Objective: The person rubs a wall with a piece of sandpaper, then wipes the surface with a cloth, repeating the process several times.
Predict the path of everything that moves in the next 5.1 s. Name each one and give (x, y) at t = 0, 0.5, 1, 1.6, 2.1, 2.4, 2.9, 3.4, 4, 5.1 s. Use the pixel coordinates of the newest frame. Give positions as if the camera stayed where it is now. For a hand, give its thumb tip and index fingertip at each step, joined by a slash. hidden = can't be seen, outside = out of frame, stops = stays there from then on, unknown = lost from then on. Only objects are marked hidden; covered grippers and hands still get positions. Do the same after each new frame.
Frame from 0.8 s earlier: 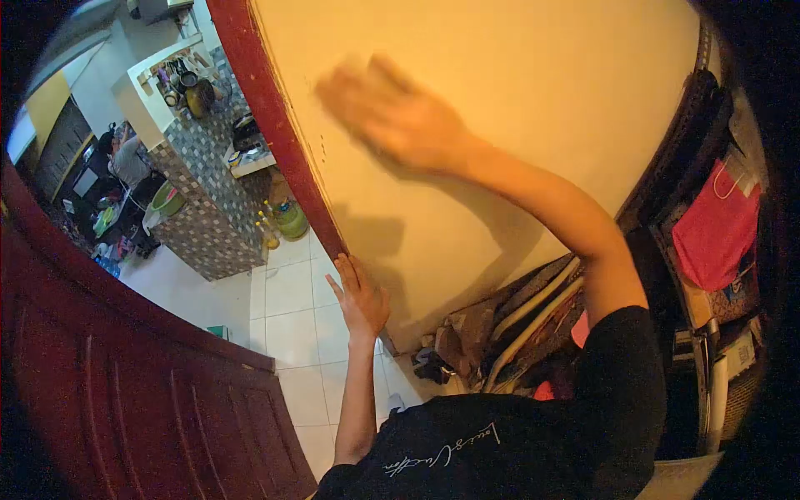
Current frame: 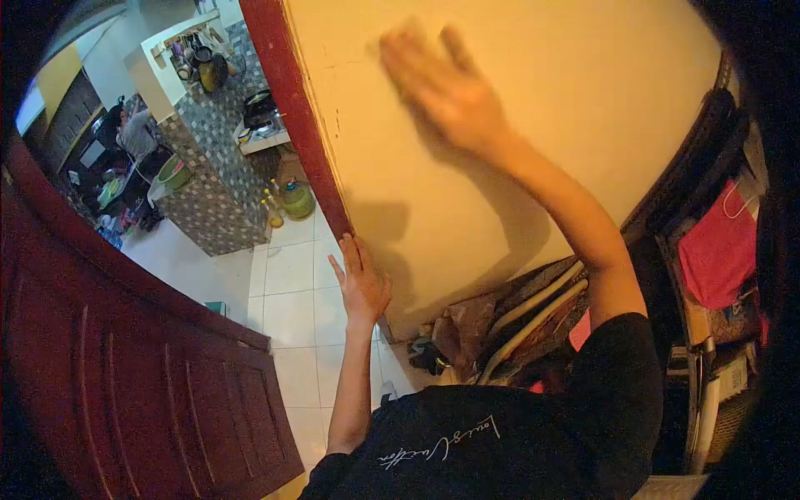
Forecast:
small sandpaper piece: (395, 47) (362, 153) (360, 194) (375, 32) (349, 126) (357, 71) (360, 161) (375, 189) outside (363, 159)
right hand: (418, 96)/(387, 53) (398, 180)/(355, 158) (387, 203)/(347, 192) (408, 94)/(370, 53) (393, 137)/(361, 99) (407, 104)/(367, 70) (397, 181)/(363, 162) (407, 197)/(372, 192) (430, 52)/(408, 7) (402, 177)/(361, 172)

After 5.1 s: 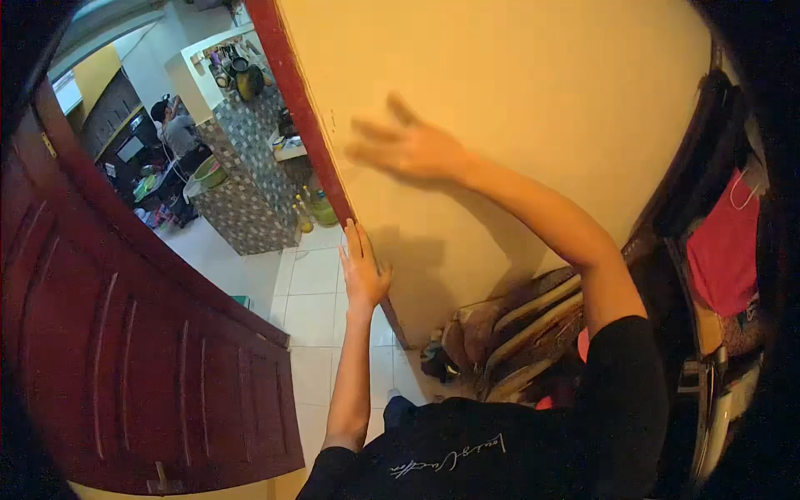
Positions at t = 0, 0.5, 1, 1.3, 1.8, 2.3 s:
small sandpaper piece: (355, 150) (358, 21) (351, 23) (357, 104) (368, 65) (378, 272)
left hand: (386, 261)/(357, 222) (385, 262)/(357, 223) (384, 262)/(356, 223) (382, 262)/(355, 223) (381, 264)/(357, 224) (378, 302)/(364, 274)
right hand: (388, 166)/(353, 160) (383, 56)/(357, 25) (380, 64)/(356, 33) (393, 120)/(365, 106) (412, 96)/(384, 64) (395, 289)/(387, 274)

